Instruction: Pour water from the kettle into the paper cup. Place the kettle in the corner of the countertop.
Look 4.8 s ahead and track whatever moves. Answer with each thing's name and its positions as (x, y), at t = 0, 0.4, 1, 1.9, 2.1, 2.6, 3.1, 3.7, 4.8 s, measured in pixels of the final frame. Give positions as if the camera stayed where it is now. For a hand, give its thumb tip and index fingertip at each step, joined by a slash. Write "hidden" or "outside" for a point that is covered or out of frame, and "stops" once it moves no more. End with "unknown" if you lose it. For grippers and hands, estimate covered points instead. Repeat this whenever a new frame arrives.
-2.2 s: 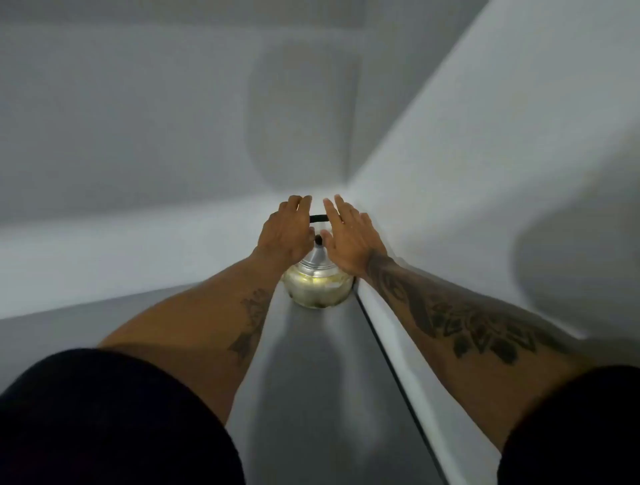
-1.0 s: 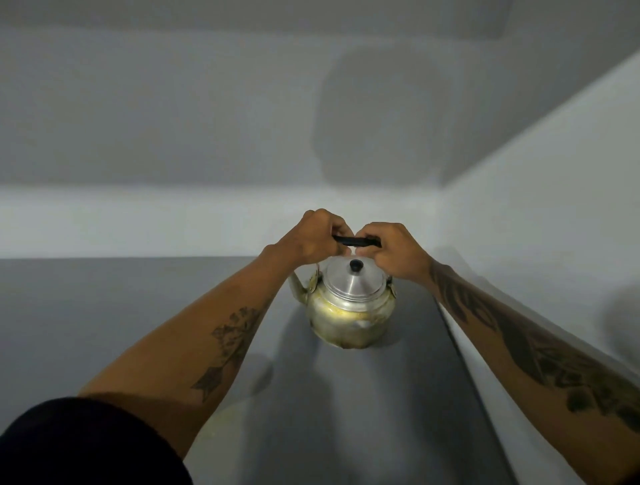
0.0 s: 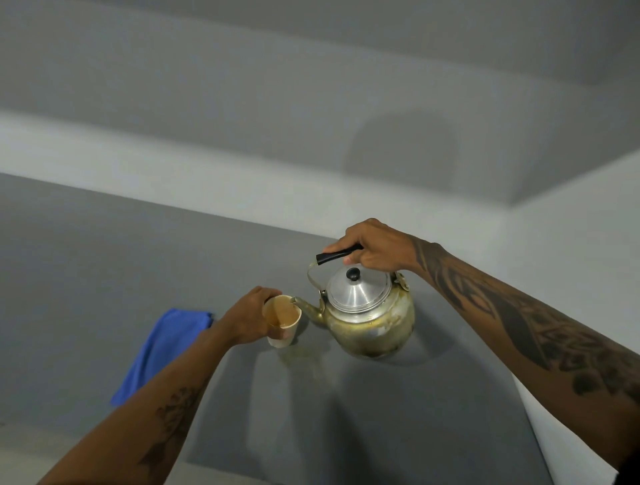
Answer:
metal kettle with black handle: (366, 312) (369, 309) (375, 309) (380, 309) (381, 309) (384, 310) (378, 317) (367, 314) (445, 287)
left hand: (289, 334)/(284, 297) (288, 334)/(283, 298) (288, 332)/(286, 301) (287, 332)/(285, 299) (286, 332)/(284, 300) (286, 333)/(284, 302) (286, 338)/(283, 300) (307, 293)/(306, 248) (472, 234)/(466, 227)
right hand: (346, 258)/(324, 247) (337, 258)/(314, 253) (340, 256)/(316, 252) (343, 255)/(318, 251) (341, 254)/(318, 251) (344, 254)/(319, 251) (351, 261)/(326, 254) (368, 260)/(367, 255) (483, 234)/(477, 230)

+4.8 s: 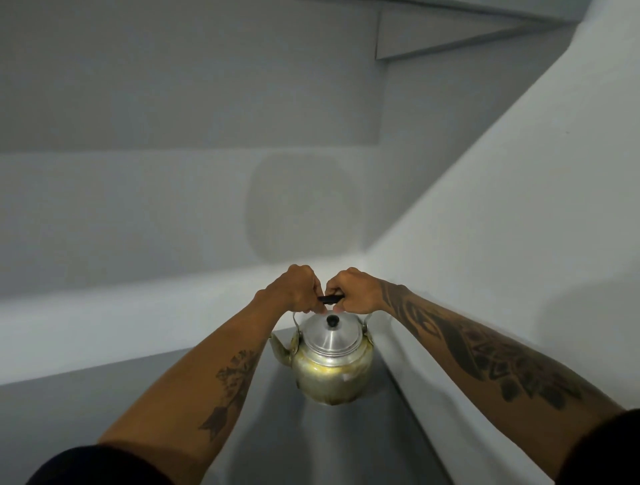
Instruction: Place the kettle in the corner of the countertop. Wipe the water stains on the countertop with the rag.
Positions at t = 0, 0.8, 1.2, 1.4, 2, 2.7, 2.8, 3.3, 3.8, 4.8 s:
metal kettle with black handle: (333, 362) (344, 336) (346, 335) (343, 328) stops
left hand: (325, 312)/(319, 305) (343, 292)/(338, 287) (330, 294)/(323, 273) (295, 308)/(282, 280) outside outside outside outside outside outside
right hand: (337, 307)/(332, 303) (353, 291)/(345, 287) (349, 296)/(339, 279) (310, 299)/(304, 272) outside/(35, 458) outside outside outside outside outside

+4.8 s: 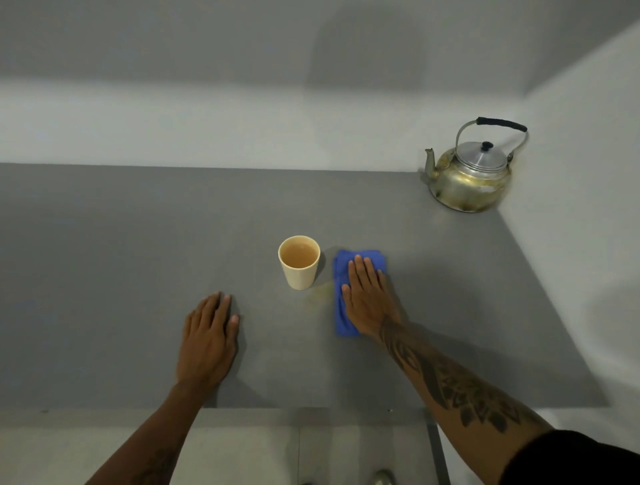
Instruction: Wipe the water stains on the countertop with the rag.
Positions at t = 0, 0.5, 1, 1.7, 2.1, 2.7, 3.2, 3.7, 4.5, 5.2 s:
folded blue rag: (357, 291) (312, 338) (333, 310) (299, 346) (248, 317) (321, 345) (346, 339) (369, 282) (393, 286) (405, 280)
left hand: (232, 319)/(224, 299) (233, 319)/(225, 299) (231, 320)/(224, 299) (231, 319)/(223, 298) (225, 321)/(222, 302) (227, 320)/(222, 300) (228, 319)/(222, 298) (228, 318)/(222, 300) (372, 298)/(364, 285) (403, 302)/(362, 275)
right hand: (348, 285)/(356, 275) (300, 339)/(301, 312) (321, 307)/(331, 286) (288, 343)/(292, 311) (239, 317)/(243, 291) (313, 344)/(315, 313) (336, 335)/(334, 305) (357, 282)/(363, 266) (387, 255)/(388, 240) (395, 258)/(410, 250)

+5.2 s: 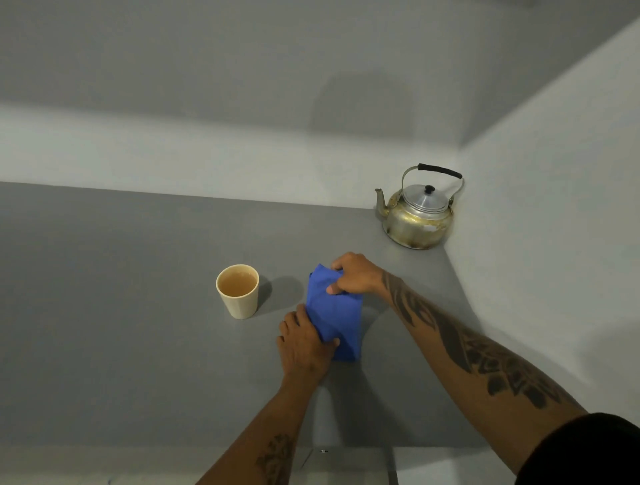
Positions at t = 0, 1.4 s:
folded blue rag: (335, 312) (150, 338)
left hand: (339, 334)/(303, 306) (143, 377)/(107, 367)
right hand: (333, 290)/(345, 283) (161, 298)/(157, 294)

